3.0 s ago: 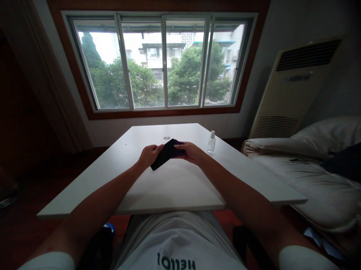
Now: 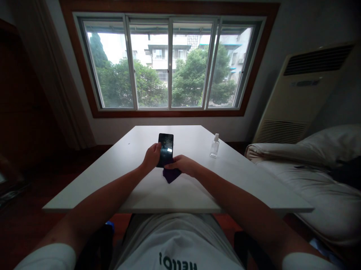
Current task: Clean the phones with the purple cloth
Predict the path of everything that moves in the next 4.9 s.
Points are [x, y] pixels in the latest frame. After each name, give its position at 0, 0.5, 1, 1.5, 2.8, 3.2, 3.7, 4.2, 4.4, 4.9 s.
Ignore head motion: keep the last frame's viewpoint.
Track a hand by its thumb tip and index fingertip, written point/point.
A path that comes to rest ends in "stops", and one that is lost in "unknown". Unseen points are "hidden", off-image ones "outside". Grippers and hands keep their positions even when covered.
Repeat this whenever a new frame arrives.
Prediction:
black smartphone: [165, 150] [171, 156] [172, 158] [166, 151] [168, 150] [168, 152] [163, 148] [166, 145] stops
purple cloth: [171, 174] [180, 157] [182, 148] [172, 165] [174, 161] [173, 163] [168, 168] [177, 156] stops
left hand: [161, 143]/[161, 152] [168, 147]/[169, 154] [171, 149]/[171, 157] [162, 143]/[162, 152] [165, 142]/[165, 150] [164, 143]/[164, 151] [157, 140]/[159, 147] [160, 139]/[161, 149] [162, 140]/[164, 151] [164, 143]/[161, 157]
right hand: [165, 168]/[166, 166] [173, 151]/[174, 151] [180, 140]/[179, 144] [166, 157]/[166, 157] [170, 149]/[168, 152] [169, 151]/[167, 154] [164, 161]/[163, 159] [173, 150]/[172, 149] stops

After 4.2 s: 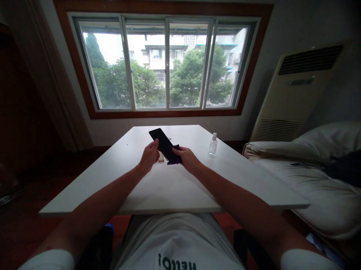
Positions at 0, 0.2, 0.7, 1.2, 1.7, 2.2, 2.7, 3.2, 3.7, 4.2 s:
left hand: [158, 140]/[160, 149] [161, 140]/[162, 151] [162, 143]/[159, 157] [162, 143]/[167, 154] [164, 144]/[169, 155] [165, 145]/[169, 156] [169, 152]/[163, 158] [171, 155]/[163, 162] [170, 150]/[165, 156] [169, 148]/[164, 157]

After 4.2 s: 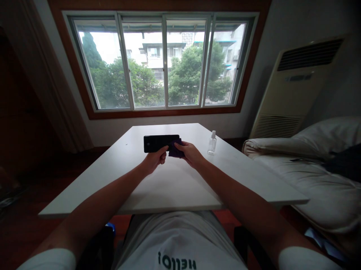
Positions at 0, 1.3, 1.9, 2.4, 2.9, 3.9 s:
black smartphone: [161, 144] [177, 154] [176, 154] [174, 152] [172, 152] [174, 149]
purple cloth: [176, 149] [183, 144] [185, 144] [183, 145] [181, 148] [181, 144]
left hand: [168, 147]/[163, 156] [166, 162]/[179, 148] [166, 164]/[174, 147] [163, 158]/[169, 143] [163, 158]/[172, 146] [165, 161]/[170, 144]
right hand: [174, 144]/[173, 144] [182, 140]/[181, 141] [182, 139]/[180, 141] [180, 142]/[178, 142] [178, 144]/[176, 145] [177, 142]/[176, 141]

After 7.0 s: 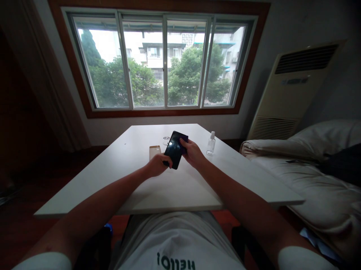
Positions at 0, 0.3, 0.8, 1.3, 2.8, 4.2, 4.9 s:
black smartphone: [175, 150] [175, 150] [175, 150] [172, 148] [176, 152] [170, 151] [174, 158]
purple cloth: [183, 144] [183, 144] [183, 145] [177, 148] [180, 148] [176, 156] [184, 147]
left hand: [165, 166]/[170, 169] [164, 167]/[166, 169] [165, 167]/[164, 169] [165, 164]/[164, 166] [179, 173]/[176, 176] [175, 161]/[165, 173] [173, 163]/[161, 175]
right hand: [180, 139]/[179, 139] [180, 139]/[178, 139] [179, 140]/[178, 140] [173, 146]/[172, 146] [175, 143]/[175, 144] [171, 154]/[170, 150] [182, 148]/[178, 144]

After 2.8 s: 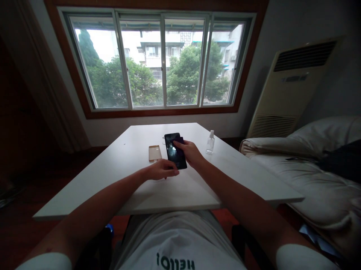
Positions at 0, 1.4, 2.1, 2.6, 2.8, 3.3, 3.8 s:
black smartphone: [175, 151] [169, 150] [173, 158] [170, 156] [171, 152] [169, 144] [174, 151]
purple cloth: [179, 148] [176, 155] [183, 146] [185, 151] [184, 148] [185, 144] [183, 142]
left hand: [178, 173]/[175, 176] [174, 160]/[164, 173] [173, 162]/[161, 175] [165, 148]/[169, 160] [165, 146]/[165, 142] [168, 149]/[165, 157] [169, 156]/[169, 161]
right hand: [174, 143]/[174, 143] [170, 154]/[169, 150] [181, 148]/[177, 144] [179, 149]/[176, 148] [179, 143]/[178, 143] [181, 138]/[180, 138] [181, 138]/[179, 138]

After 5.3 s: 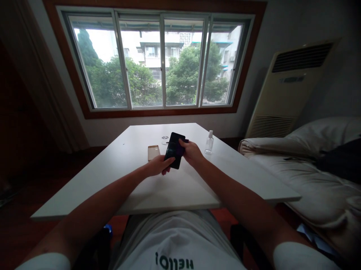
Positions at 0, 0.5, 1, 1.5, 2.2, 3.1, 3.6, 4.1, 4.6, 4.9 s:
purple cloth: [180, 148] [189, 137] [180, 142] [183, 147] [179, 139] [178, 136] [159, 148] [178, 134] [182, 133] [182, 138]
left hand: [174, 158]/[169, 169] [171, 154]/[167, 163] [156, 140]/[159, 153] [156, 142]/[154, 153] [157, 142]/[157, 154] [159, 146]/[161, 160] [155, 142]/[158, 154] [157, 144]/[159, 160] [154, 142]/[157, 156] [151, 141]/[154, 155]
right hand: [179, 139]/[179, 139] [187, 131]/[185, 131] [179, 137]/[175, 137] [178, 147]/[177, 144] [176, 141]/[178, 134] [179, 141]/[179, 129] [158, 160]/[155, 145] [180, 140]/[178, 127] [185, 135]/[181, 129] [185, 135]/[180, 131]

